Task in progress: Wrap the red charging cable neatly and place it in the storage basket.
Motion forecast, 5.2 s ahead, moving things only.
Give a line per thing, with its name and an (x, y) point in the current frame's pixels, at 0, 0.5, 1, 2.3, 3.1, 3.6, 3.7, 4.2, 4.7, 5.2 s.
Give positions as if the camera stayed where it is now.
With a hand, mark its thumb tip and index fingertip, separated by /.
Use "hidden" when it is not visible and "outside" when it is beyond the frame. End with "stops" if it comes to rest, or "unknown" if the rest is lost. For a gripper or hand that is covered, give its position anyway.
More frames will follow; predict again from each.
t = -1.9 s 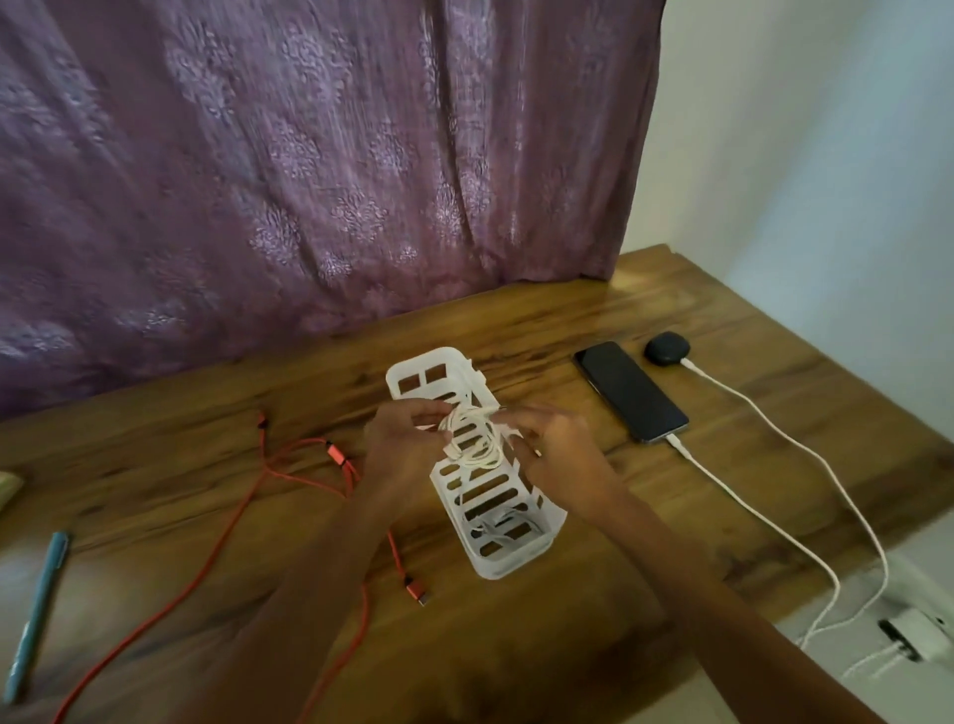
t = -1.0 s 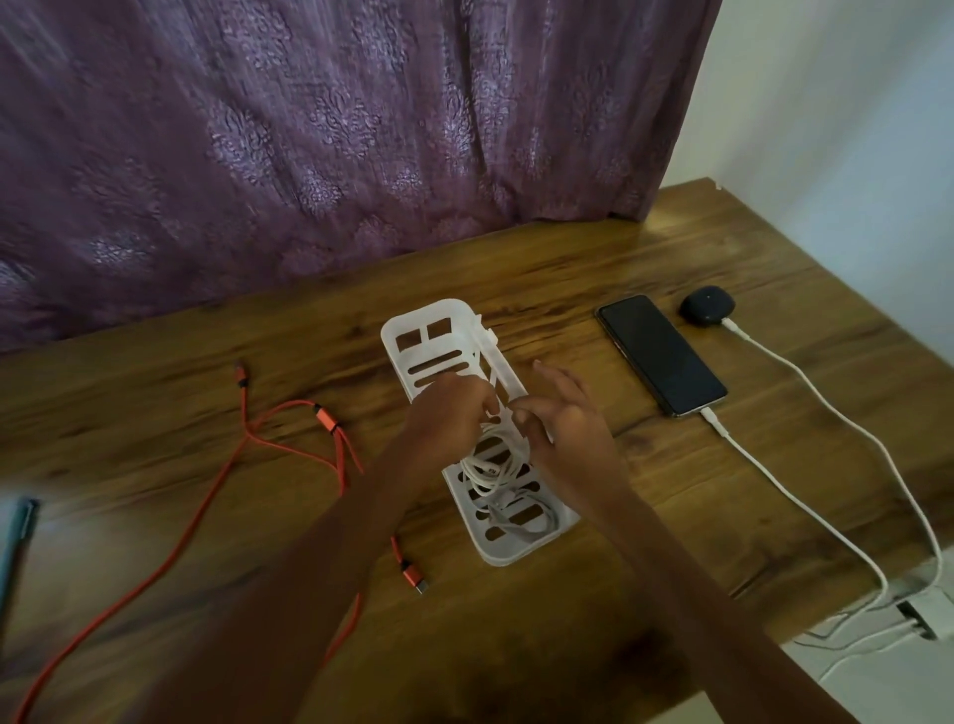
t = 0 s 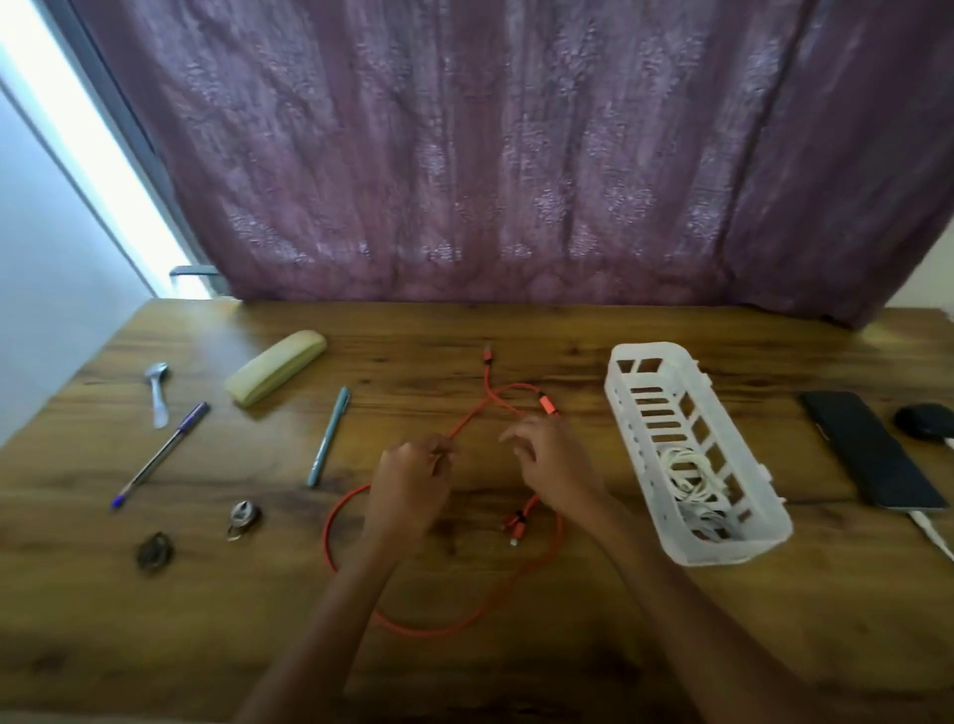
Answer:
red multi-head charging cable: (467, 422) (450, 445) (464, 422) (536, 410) (576, 366) (563, 359) (560, 353) (555, 389) (575, 306) (515, 308)
left hand: (443, 455)/(453, 446) (416, 469)/(415, 450) (387, 465)/(391, 460) (532, 375)/(555, 390) (585, 378)/(601, 398) (588, 344)/(608, 313) (555, 319)/(570, 286) (563, 373)/(589, 356) (593, 319)/(630, 317) (536, 277)/(551, 260)
right hand: (513, 446)/(498, 435) (485, 440)/(484, 416) (528, 404)/(532, 405) (593, 365)/(593, 375) (611, 351)/(629, 354) (611, 359)/(589, 352) (583, 390)/(569, 366) (611, 382)/(599, 389) (641, 301)/(608, 279) (561, 396)/(557, 366)

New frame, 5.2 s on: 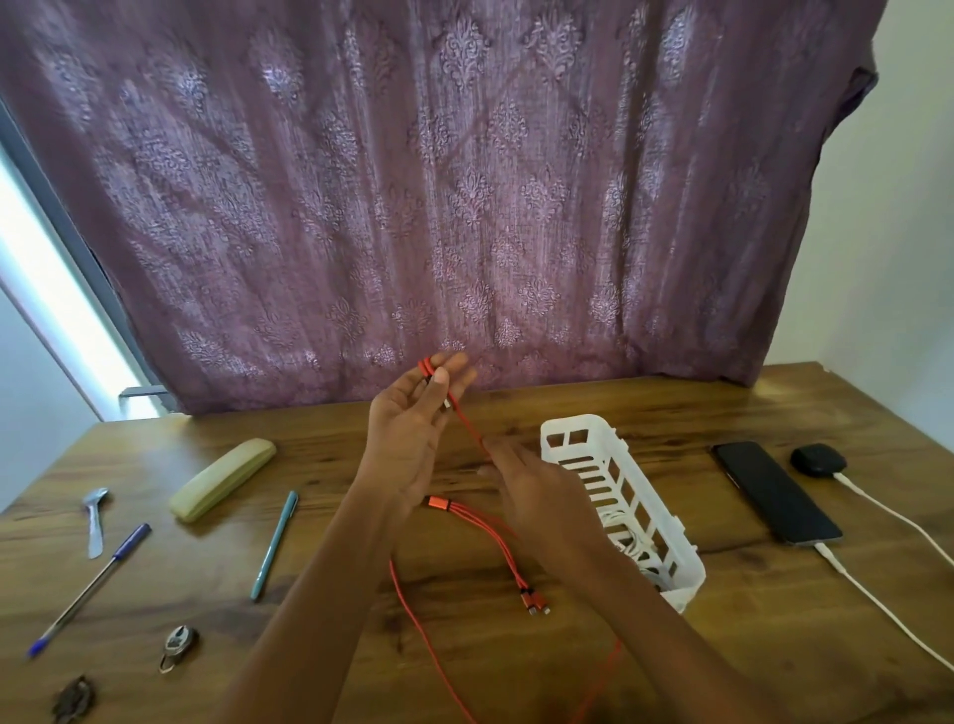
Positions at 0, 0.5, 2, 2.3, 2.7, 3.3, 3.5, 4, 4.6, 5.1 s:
red multi-head charging cable: (450, 397) (501, 413) (470, 401) (488, 411) (489, 435) (499, 452) (501, 448) (491, 455) (473, 407) (471, 367)
left hand: (448, 373)/(458, 358) (501, 405)/(524, 421) (488, 394)/(487, 408) (488, 390)/(519, 404) (471, 389)/(504, 424) (489, 407)/(515, 422) (488, 416)/(514, 424) (485, 430)/(507, 433) (452, 389)/(474, 398) (449, 362)/(474, 357)
right hand: (486, 473)/(480, 446) (501, 394)/(506, 392) (510, 446)/(485, 443) (480, 425)/(463, 423) (482, 409)/(476, 381) (485, 414)/(489, 414) (485, 412)/(495, 413) (495, 411)/(506, 425) (498, 376)/(490, 410) (478, 331)/(478, 353)

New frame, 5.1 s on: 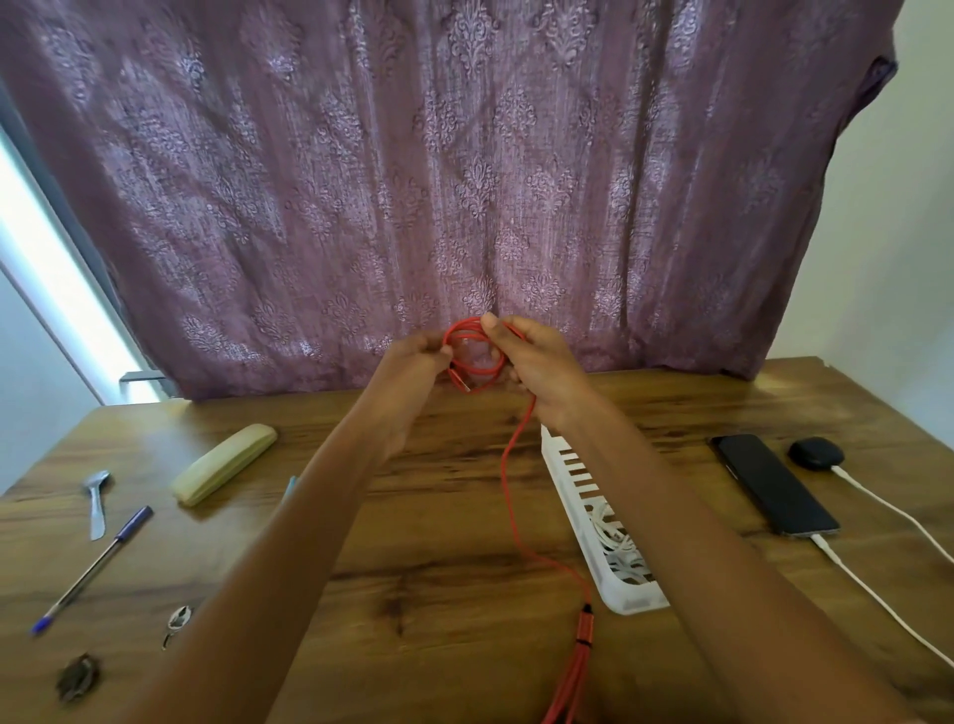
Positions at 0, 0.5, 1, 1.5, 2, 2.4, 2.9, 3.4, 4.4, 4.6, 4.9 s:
red multi-head charging cable: (474, 352) (471, 370) (435, 339) (432, 342) (494, 385) (502, 397) (491, 396) (498, 397) (494, 371) (489, 367) (480, 379)
left hand: (452, 347)/(477, 342) (452, 347)/(455, 365) (404, 327)/(408, 329) (405, 326)/(413, 335) (466, 355)/(486, 345) (482, 367)/(500, 355) (467, 378)/(489, 366) (472, 382)/(494, 368) (463, 349)/(482, 339) (459, 345)/(478, 337) (441, 360)/(457, 350)
right hand: (482, 316)/(481, 339) (466, 325)/(487, 339) (496, 364)/(471, 392) (464, 414)/(453, 418) (476, 344)/(485, 348) (484, 351)/(497, 352) (487, 379)/(502, 363) (490, 383)/(488, 385) (498, 351)/(510, 350) (496, 348)/(511, 347) (491, 355)/(510, 360)

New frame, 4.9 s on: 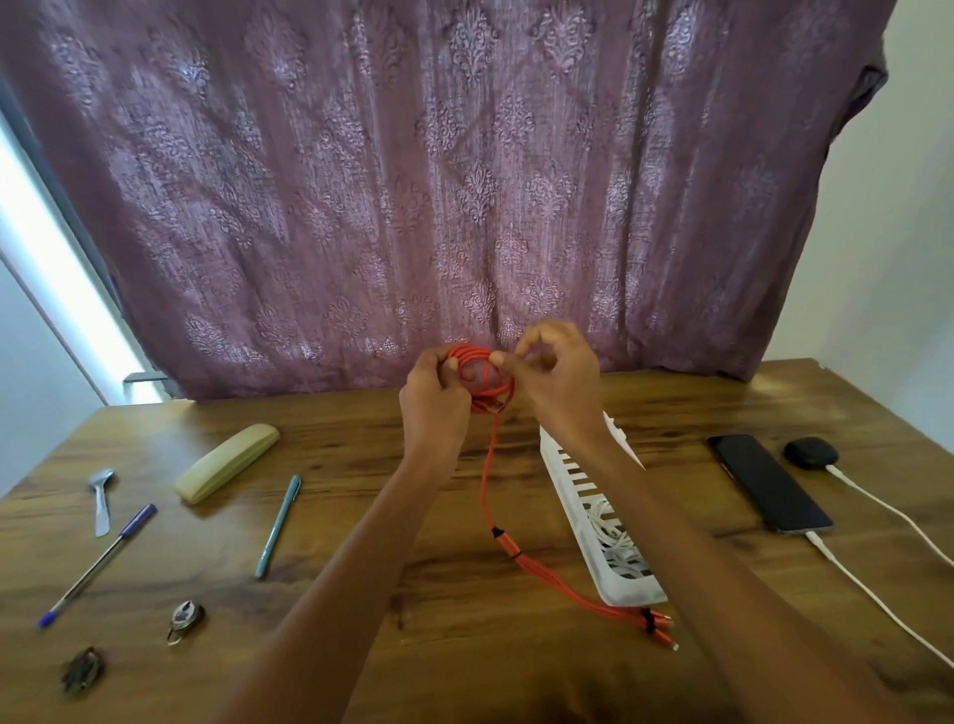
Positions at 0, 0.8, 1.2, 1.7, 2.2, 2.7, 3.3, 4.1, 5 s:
red multi-head charging cable: (480, 378) (477, 380) (477, 364) (457, 361) (485, 366) (467, 366) (459, 365) (475, 377) (497, 394)
left hand: (442, 358)/(457, 349) (444, 367)/(444, 341) (451, 350)/(463, 332) (428, 350)/(435, 335) (451, 362)/(462, 346) (446, 352)/(452, 345) (434, 351)/(432, 339) (464, 388)/(463, 373) (478, 370)/(494, 345)
right hand: (491, 354)/(509, 359) (494, 342)/(518, 361) (504, 331)/(529, 346) (530, 338)/(520, 327) (565, 311)/(559, 309) (568, 340)/(562, 333) (504, 374)/(494, 357) (507, 356)/(499, 377) (479, 380)/(484, 381)

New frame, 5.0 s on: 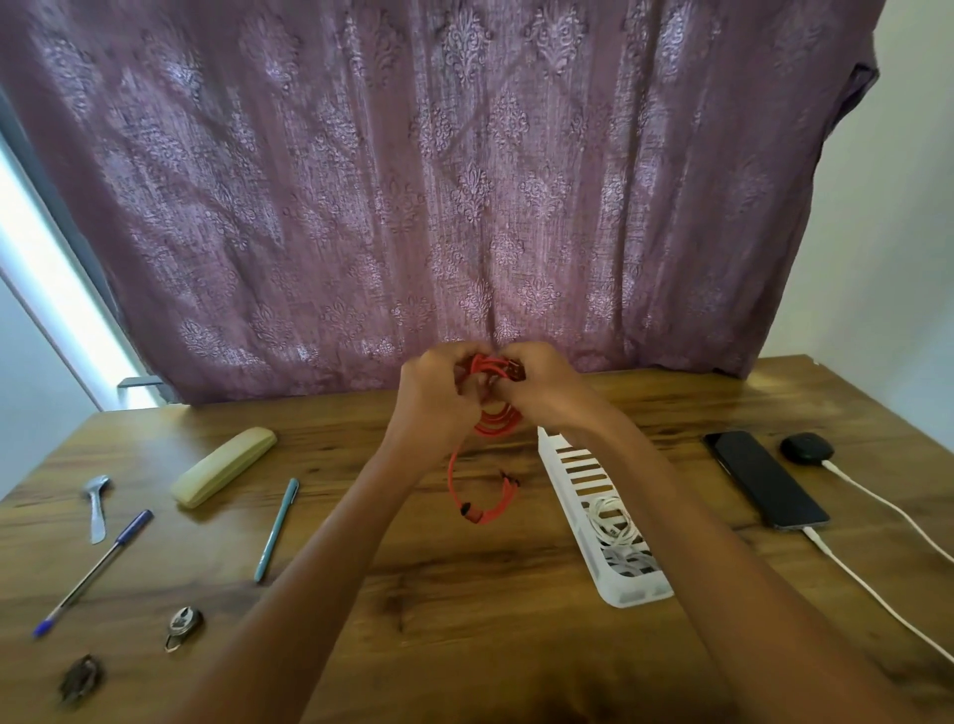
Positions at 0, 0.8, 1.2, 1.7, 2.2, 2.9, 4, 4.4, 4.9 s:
red multi-head charging cable: (495, 394) (510, 361) (500, 353) (486, 347) (492, 352) (456, 371) (467, 353) (495, 378) (504, 369)
left hand: (476, 371)/(492, 346) (494, 348)/(499, 322) (473, 330)/(483, 324) (475, 328)/(483, 324) (474, 330)/(480, 311) (442, 350)/(434, 338) (451, 351)/(455, 350) (492, 380)/(460, 338) (503, 353)/(494, 339)
right hand: (477, 381)/(482, 382) (499, 363)/(495, 340) (520, 323)/(547, 323) (500, 333)/(516, 356) (535, 297)/(532, 322) (589, 291)/(565, 315) (481, 348)/(497, 348) (501, 362)/(492, 337) (505, 354)/(514, 325)

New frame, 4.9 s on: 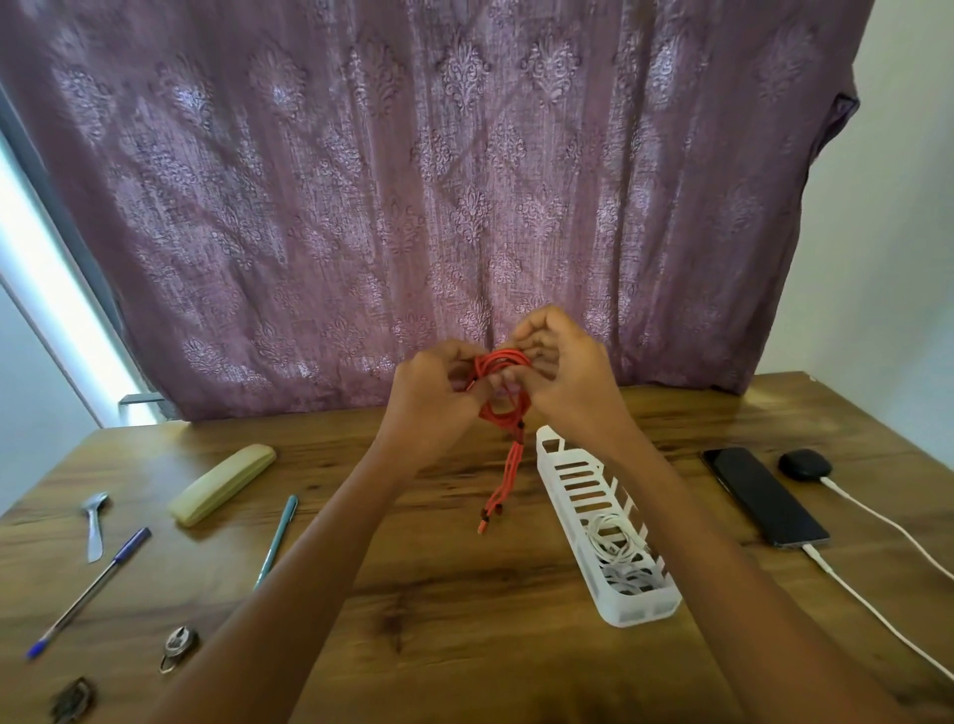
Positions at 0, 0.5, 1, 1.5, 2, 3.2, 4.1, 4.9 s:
red multi-head charging cable: (502, 387) (493, 378) (486, 380) (484, 358) (471, 373) (487, 418) (503, 409) (514, 393)
left hand: (501, 371)/(492, 356) (489, 362)/(484, 347) (489, 376)/(484, 349) (481, 350)/(479, 325) (465, 359)/(469, 343) (487, 402)/(503, 396) (488, 387)/(495, 371) (511, 384)/(520, 395)
right hand: (503, 372)/(512, 343) (510, 368)/(505, 360) (499, 361)/(504, 385) (525, 342)/(521, 353) (516, 346)/(524, 366) (509, 359)/(500, 374) (500, 408)/(503, 389) (521, 389)/(547, 360)

